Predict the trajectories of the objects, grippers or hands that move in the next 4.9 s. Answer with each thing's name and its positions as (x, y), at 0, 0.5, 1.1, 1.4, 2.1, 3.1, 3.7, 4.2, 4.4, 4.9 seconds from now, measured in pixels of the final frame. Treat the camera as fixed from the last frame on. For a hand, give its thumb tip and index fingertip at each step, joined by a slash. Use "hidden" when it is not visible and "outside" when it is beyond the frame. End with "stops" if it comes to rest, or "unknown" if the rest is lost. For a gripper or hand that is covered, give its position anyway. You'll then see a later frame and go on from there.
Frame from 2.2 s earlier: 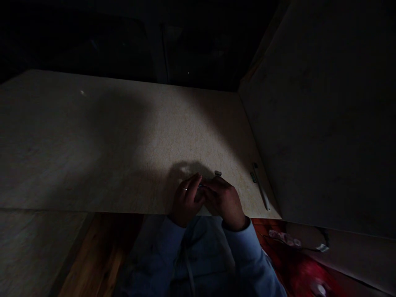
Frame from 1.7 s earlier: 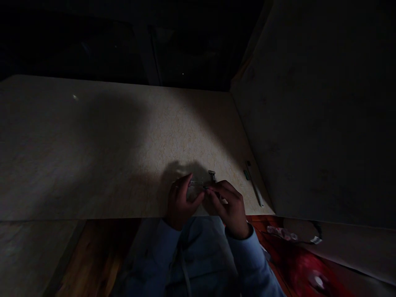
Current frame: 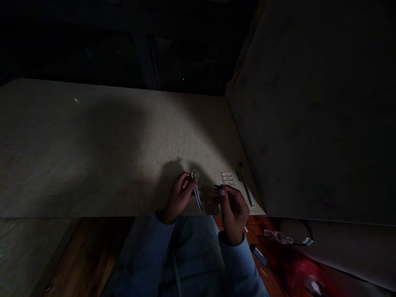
silver razor handle: (197, 191) (159, 182) (136, 199) (130, 216) (142, 251) (131, 250) (107, 239) (130, 212) (137, 211) (149, 209)
black razor blade cartridge: (220, 187) (194, 175) (168, 198) (162, 217) (176, 249) (179, 217) (154, 215) (158, 202) (158, 200) (161, 199)
left hand: (198, 179)/(194, 182) (173, 177)/(177, 175) (161, 196)/(170, 198) (159, 213)/(170, 204) (178, 246)/(183, 220) (129, 215)/(171, 207) (111, 234)/(141, 235) (130, 211)/(151, 226) (134, 212)/(155, 222) (148, 209)/(161, 220)
right hand: (220, 194)/(221, 188) (195, 179)/(196, 177) (173, 203)/(168, 199) (164, 232)/(162, 215) (175, 265)/(171, 243) (181, 232)/(175, 201) (157, 236)/(150, 200) (161, 214)/(152, 188) (162, 213)/(153, 188) (165, 213)/(157, 187)

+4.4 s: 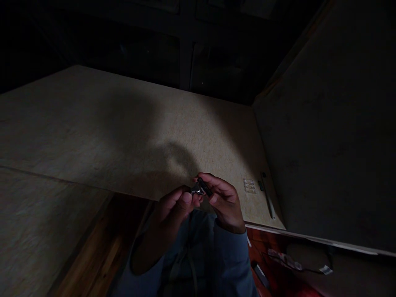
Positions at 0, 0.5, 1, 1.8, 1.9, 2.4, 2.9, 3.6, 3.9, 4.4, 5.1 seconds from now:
silver razor handle: (194, 191) (200, 192) (201, 190) (201, 192) (201, 192) (202, 191) (203, 187) (204, 186) (205, 186) (203, 186) (221, 205)
black razor blade cartridge: (205, 187) (209, 187) (210, 185) (208, 187) (208, 187) (208, 187) (210, 182) (211, 180) (212, 181) (213, 176) (234, 181)
left hand: (191, 192)/(195, 207) (199, 193)/(200, 207) (200, 192)/(202, 205) (201, 194)/(205, 202) (201, 194)/(205, 201) (199, 195)/(207, 198) (202, 188)/(206, 197) (205, 187)/(207, 197) (204, 186)/(204, 200) (201, 188)/(207, 192) (225, 209)/(221, 210)
right hand: (208, 199)/(202, 176) (212, 200)/(207, 176) (213, 197)/(207, 175) (210, 201)/(207, 179) (210, 201)/(206, 179) (209, 200)/(206, 179) (213, 191)/(207, 175) (214, 189)/(209, 172) (215, 191)/(211, 171) (218, 181)/(213, 167) (242, 189)/(234, 175)

